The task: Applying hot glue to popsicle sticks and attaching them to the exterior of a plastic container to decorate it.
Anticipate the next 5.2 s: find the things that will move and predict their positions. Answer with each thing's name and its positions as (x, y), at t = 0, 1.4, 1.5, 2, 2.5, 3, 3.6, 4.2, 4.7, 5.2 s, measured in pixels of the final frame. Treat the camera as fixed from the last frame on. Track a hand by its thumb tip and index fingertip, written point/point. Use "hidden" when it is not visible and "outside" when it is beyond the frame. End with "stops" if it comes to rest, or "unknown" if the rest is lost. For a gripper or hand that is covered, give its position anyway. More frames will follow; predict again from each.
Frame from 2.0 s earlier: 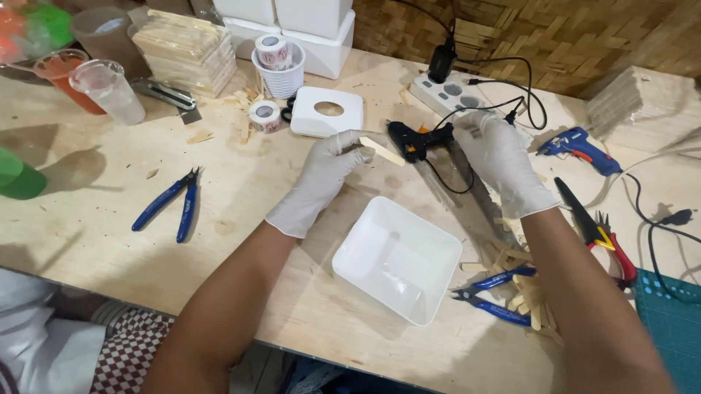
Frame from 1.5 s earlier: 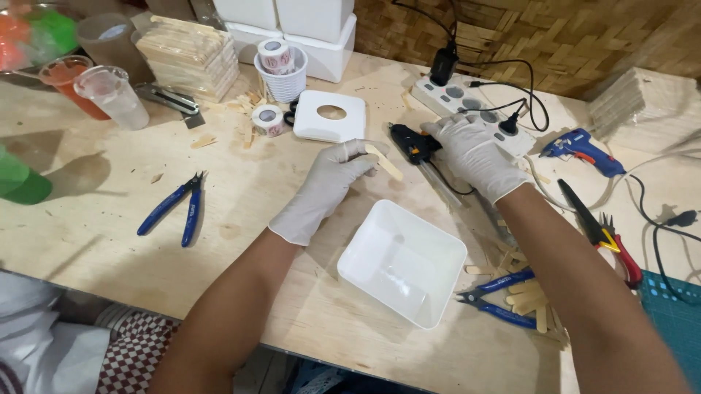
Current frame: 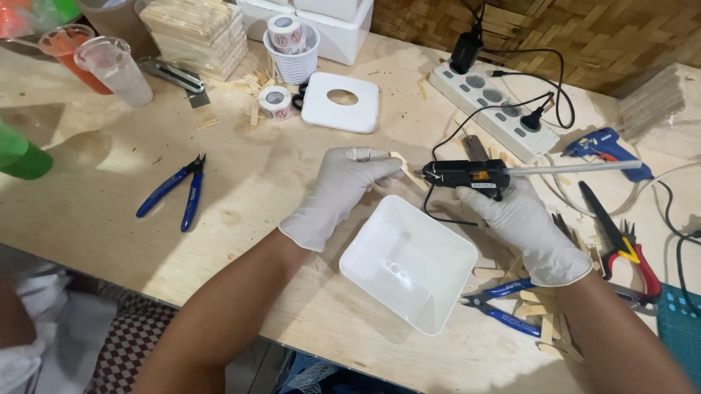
wooden popsicle stick: (406, 169) (407, 172) (407, 172) (405, 172) (403, 172) (402, 167) (379, 133) (392, 147) (454, 232) (541, 307)
black hot glue gun: (469, 175) (464, 178) (464, 179) (462, 178) (455, 181) (452, 178) (609, 59) (428, 135) stops
left hand: (405, 168)/(400, 163) (402, 167)/(399, 165) (402, 168)/(399, 165) (401, 169)/(398, 165) (402, 167)/(396, 165) (399, 168)/(394, 167) (363, 131)/(363, 129) (379, 144)/(377, 141) (447, 229)/(446, 201) (471, 324)/(446, 269)
right hand: (456, 187)/(467, 187) (452, 185)/(468, 197) (449, 185)/(467, 195) (442, 182)/(459, 189) (431, 195)/(443, 180) (445, 198)/(456, 182) (598, 66)/(643, 69) (444, 149)/(443, 106) (463, 265)/(460, 246) (536, 322)/(540, 307)

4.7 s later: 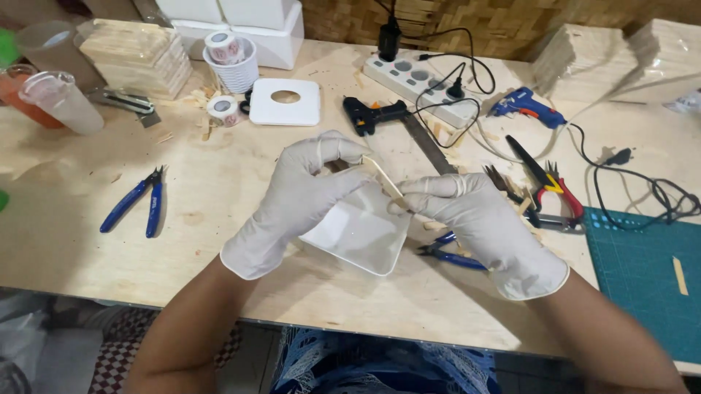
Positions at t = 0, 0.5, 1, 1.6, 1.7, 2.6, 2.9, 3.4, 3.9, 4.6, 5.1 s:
wooden popsicle stick: (384, 178) (476, 235) (443, 259) (380, 260) (379, 261) (375, 270) (370, 273) (374, 275) (376, 276) (383, 286) (381, 286)
white square plastic container: (359, 228) (351, 219) (365, 232) (355, 239) (354, 239) (356, 242) (360, 247) stops
left hand: (378, 177)/(372, 153) (423, 263)/(396, 223) (373, 266)/(377, 233) (347, 280)/(360, 243) (345, 279)/(359, 244) (354, 279)/(362, 248) (352, 280)/(365, 266) (357, 279)/(363, 277) (353, 286)/(354, 290) (350, 283)/(353, 293) (379, 293)/(372, 265)
right hand: (396, 204)/(393, 191) (474, 248)/(476, 235) (449, 272)/(461, 269) (416, 261)/(411, 261) (417, 259)/(408, 260) (423, 269)/(402, 265) (415, 271)/(400, 269) (408, 279)/(403, 277) (394, 283)/(426, 288) (396, 301)/(439, 254) (406, 289)/(432, 248)

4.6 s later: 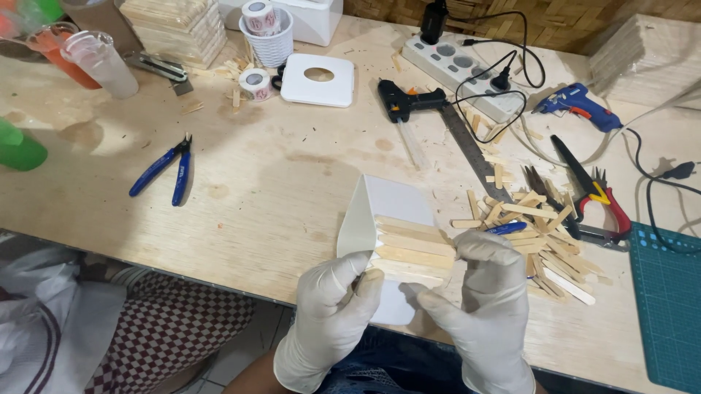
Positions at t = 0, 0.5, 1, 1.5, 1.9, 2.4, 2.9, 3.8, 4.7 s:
wooden popsicle stick: (407, 278) (405, 278) (406, 281) (409, 276) (402, 269) (407, 261) (420, 268) (418, 275) hidden
white square plastic container: (394, 239) (390, 240) (391, 231) (391, 216) (392, 220) (387, 213) (395, 213) (393, 223) (340, 126)
left hand: (373, 272)/(375, 281) (403, 286)/(398, 255) (399, 288)/(398, 270) (395, 284)/(390, 268) (397, 277)/(392, 249) (410, 261)/(402, 243) (419, 273)/(425, 253) (399, 265)/(412, 244) (394, 153)/(380, 167)
right hand: (420, 295)/(471, 252) (431, 284)/(463, 245) (428, 285)/(462, 252) (418, 281)/(449, 232) (440, 262)/(448, 229) (426, 262)/(444, 220) (449, 267)/(457, 215) (430, 269)/(440, 221) (459, 215)/(463, 188)

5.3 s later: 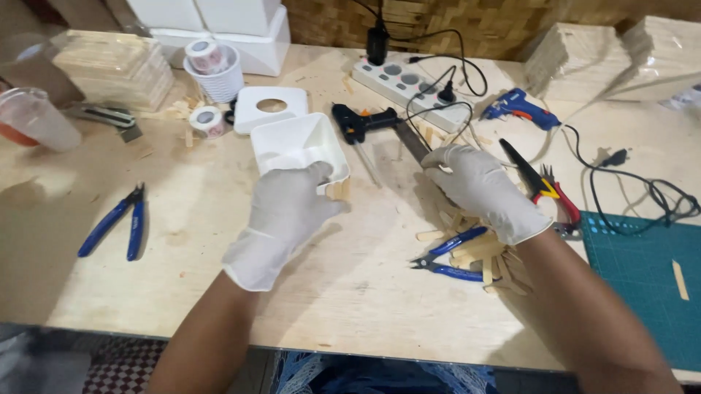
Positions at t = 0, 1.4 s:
white square plastic container: (299, 156) (332, 165)
left hand: (339, 204)/(328, 173) (359, 208)/(361, 182)
right hand: (431, 173)/(427, 164) (447, 184)/(440, 187)

